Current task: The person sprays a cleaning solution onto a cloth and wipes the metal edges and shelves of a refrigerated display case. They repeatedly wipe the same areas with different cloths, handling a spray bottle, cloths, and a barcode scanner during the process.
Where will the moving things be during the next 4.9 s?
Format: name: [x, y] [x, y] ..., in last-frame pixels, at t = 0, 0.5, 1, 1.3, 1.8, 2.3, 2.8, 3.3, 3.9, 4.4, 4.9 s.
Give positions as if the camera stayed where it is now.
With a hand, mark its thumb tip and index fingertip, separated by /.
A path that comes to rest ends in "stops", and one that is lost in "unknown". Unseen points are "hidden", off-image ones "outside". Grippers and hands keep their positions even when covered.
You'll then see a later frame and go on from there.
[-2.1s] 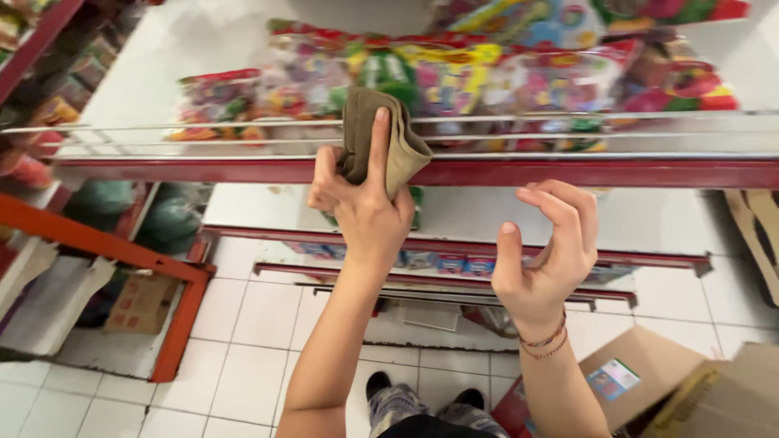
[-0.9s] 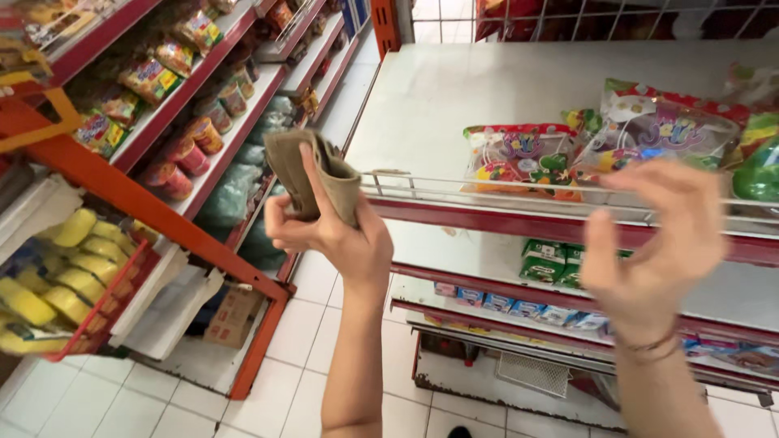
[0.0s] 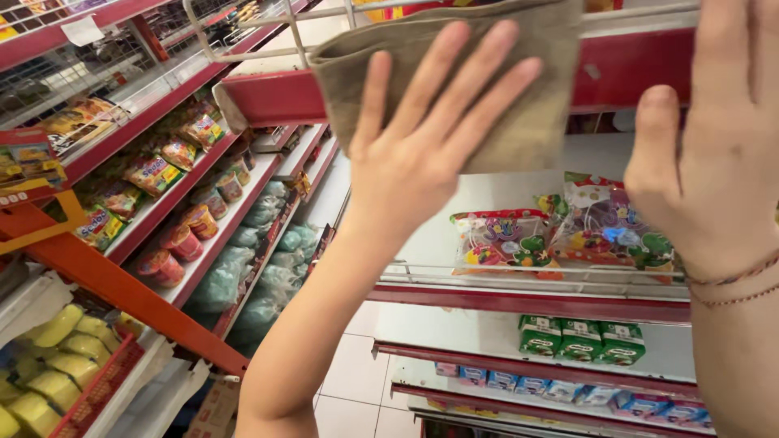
olive-brown folded cloth: [448, 88] [333, 77] [438, 61] [365, 68] [417, 78] [542, 128] [744, 96] outside outside outside outside
left hand: [444, 110]/[524, 51] [371, 127]/[362, 26] [427, 87]/[494, 7] [383, 106]/[416, 11] [437, 104]/[494, 25] [530, 144]/[613, 105] [755, 125]/outside outside outside outside outside
right hand: [669, 105]/[723, 2] [636, 109]/[671, 9] [645, 97]/[698, 0] [654, 101]/outside [657, 97]/[716, 10] [731, 131]/outside outside outside unknown

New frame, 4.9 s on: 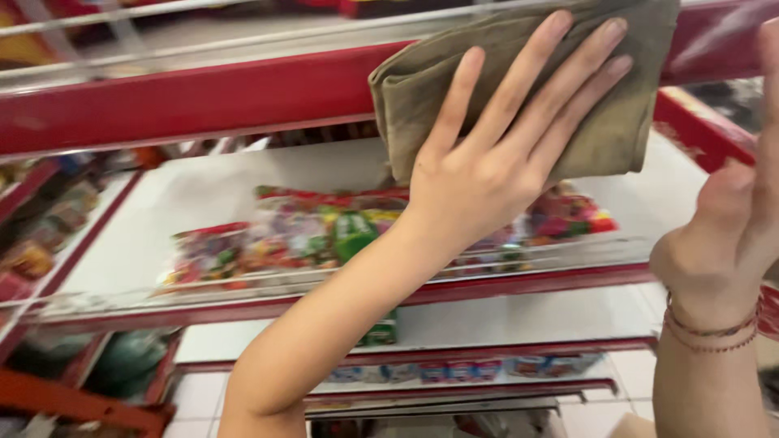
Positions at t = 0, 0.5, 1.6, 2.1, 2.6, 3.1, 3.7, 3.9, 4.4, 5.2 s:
olive-brown folded cloth: [521, 95] [96, 177] outside outside outside outside [361, 72] [521, 49] outside outside
left hand: [540, 115]/[603, 46] [139, 188]/[138, 127] [44, 237]/[28, 194] outside [23, 221]/outside [13, 241]/outside [410, 74]/[414, 37] [589, 38]/[591, 30] outside outside
right hand: [739, 180]/[755, 58] [258, 227]/[248, 146] [320, 168]/[315, 156] [303, 164]/[302, 169] [299, 167]/[303, 164] [209, 157]/[184, 148] [619, 132]/[632, 104] [772, 140]/outside outside outside

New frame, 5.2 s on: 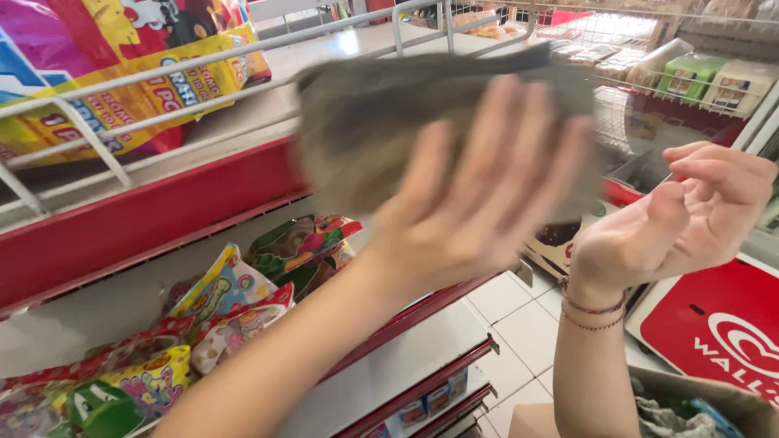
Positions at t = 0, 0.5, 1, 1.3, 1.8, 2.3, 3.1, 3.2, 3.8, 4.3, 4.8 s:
olive-brown folded cloth: [444, 136] [410, 138] [371, 156] [175, 233] outside outside outside outside outside outside outside
left hand: [501, 167]/[544, 110] [459, 161]/[480, 92] [423, 185]/[437, 108] [257, 239]/[262, 166] outside unknown
right hand: [671, 182]/[683, 171] [598, 162]/[612, 144] [474, 203]/[503, 109] [300, 257]/[321, 158] outside outside outside outside outside outside outside

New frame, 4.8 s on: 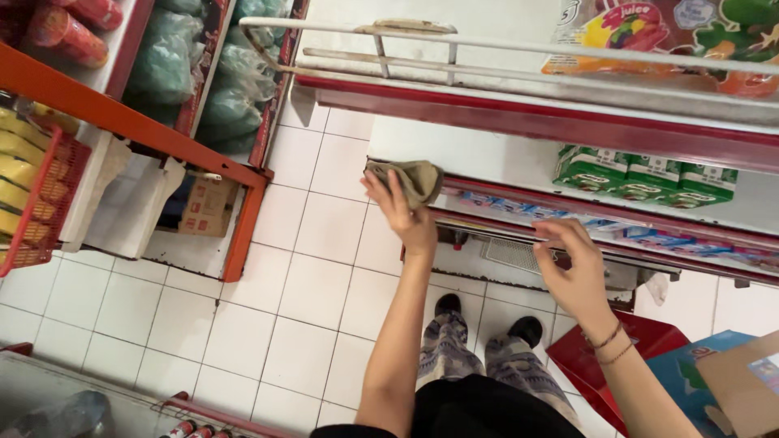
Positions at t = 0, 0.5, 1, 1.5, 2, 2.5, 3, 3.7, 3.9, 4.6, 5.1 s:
olive-brown folded cloth: [408, 181] [486, 198] [478, 196] [579, 203] [648, 213] outside outside outside outside [742, 211] [621, 200]
left hand: [409, 204]/[394, 170] [489, 206]/[507, 198] [496, 212]/[508, 202] [588, 224]/[623, 216] [653, 227]/[697, 223] outside outside outside outside [729, 236]/outside [608, 227]/[662, 227]
right hand: [537, 246]/[537, 226] [548, 240]/[548, 220] [580, 244]/[582, 226] [657, 258]/[661, 237] [754, 280]/[763, 260] outside outside outside outside outside [698, 235]/[708, 221]

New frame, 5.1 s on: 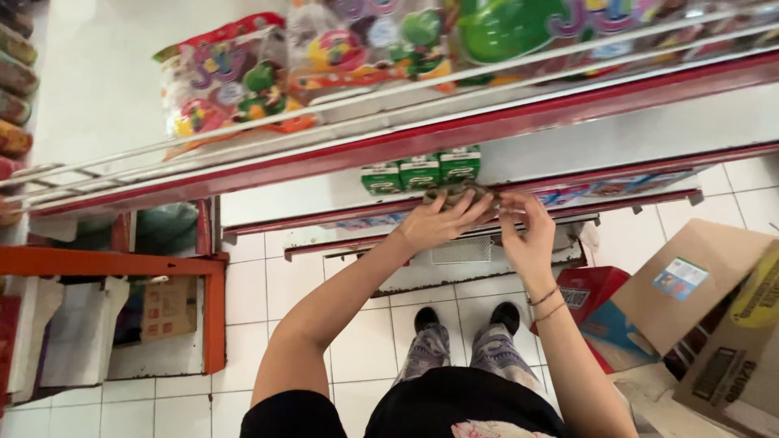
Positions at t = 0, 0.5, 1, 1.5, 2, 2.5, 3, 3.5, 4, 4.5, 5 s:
olive-brown folded cloth: [459, 197] [369, 218] [264, 228] [257, 253] [323, 239] [298, 248] [261, 249] [310, 244] [278, 244] [342, 241] [345, 236]
left hand: [461, 221]/[493, 209] [384, 236]/[401, 227] [273, 245]/[293, 229] [270, 268]/[239, 242] [335, 255]/[335, 225] [311, 265]/[304, 233] [271, 269]/[259, 240] [327, 270]/[308, 232] [295, 260]/[279, 231] [359, 254]/[348, 226] [361, 254]/[345, 216]
right hand: [504, 209]/[505, 195] [422, 236]/[416, 222] [365, 244]/[356, 222] [372, 251]/[363, 216] [380, 259]/[367, 227] [377, 260]/[367, 227] [372, 259]/[365, 228] [365, 261]/[362, 229] [366, 262]/[361, 229] [411, 254]/[403, 226] [443, 239]/[431, 209]

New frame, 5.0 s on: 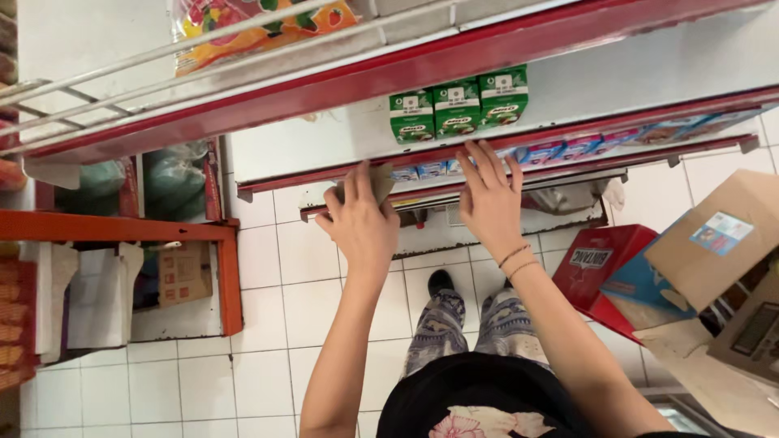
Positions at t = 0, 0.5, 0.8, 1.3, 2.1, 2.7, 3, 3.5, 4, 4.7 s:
olive-brown folded cloth: [365, 186] [405, 178] [404, 185] [526, 158] [737, 130] outside outside [772, 115] outside [594, 129]
left hand: [382, 205]/[365, 163] [411, 202]/[417, 171] [416, 204]/[418, 174] [539, 178]/[542, 148] [746, 148]/[756, 119] outside outside [773, 126]/outside outside [596, 145]/[628, 125]
right hand: [471, 188]/[460, 154] [474, 195]/[461, 167] [479, 199]/[466, 169] [610, 175]/[618, 142] outside outside outside outside outside [691, 147]/[704, 123]

